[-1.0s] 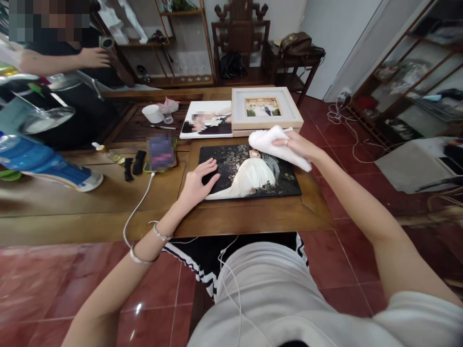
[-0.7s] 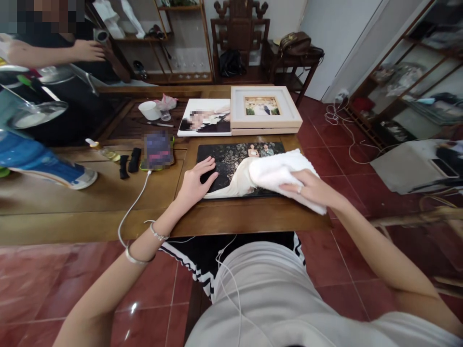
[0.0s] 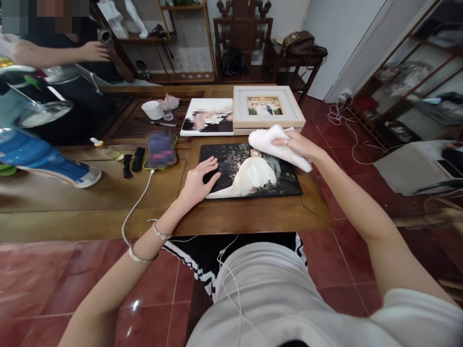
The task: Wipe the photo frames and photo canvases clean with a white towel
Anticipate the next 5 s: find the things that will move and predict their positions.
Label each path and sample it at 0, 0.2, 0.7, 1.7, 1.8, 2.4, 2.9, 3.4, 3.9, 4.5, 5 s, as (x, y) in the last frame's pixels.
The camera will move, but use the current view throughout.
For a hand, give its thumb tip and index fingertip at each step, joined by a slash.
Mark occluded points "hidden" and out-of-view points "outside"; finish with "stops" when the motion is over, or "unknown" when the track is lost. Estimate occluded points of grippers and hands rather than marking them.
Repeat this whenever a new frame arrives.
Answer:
white towel: (278, 145) (278, 147) (290, 194) (272, 191) (267, 179) (258, 162) (257, 170) (256, 158) (257, 173) (251, 177) (258, 152)
left hand: (222, 173)/(222, 167) (222, 173)/(222, 166) (223, 173)/(222, 166) (223, 173)/(222, 166) (222, 173)/(222, 166) (222, 173)/(222, 166) (222, 173)/(222, 166) (222, 173)/(223, 166) (222, 173)/(222, 166) (213, 170)/(220, 161) (215, 171)/(220, 161)
right hand: (272, 144)/(271, 144) (273, 145)/(272, 146) (282, 202)/(289, 207) (264, 204)/(282, 209) (260, 188)/(273, 193) (247, 169)/(253, 175) (248, 180)/(253, 185) (245, 165)/(249, 171) (248, 185)/(250, 188) (246, 199)/(241, 203) (246, 157)/(247, 162)

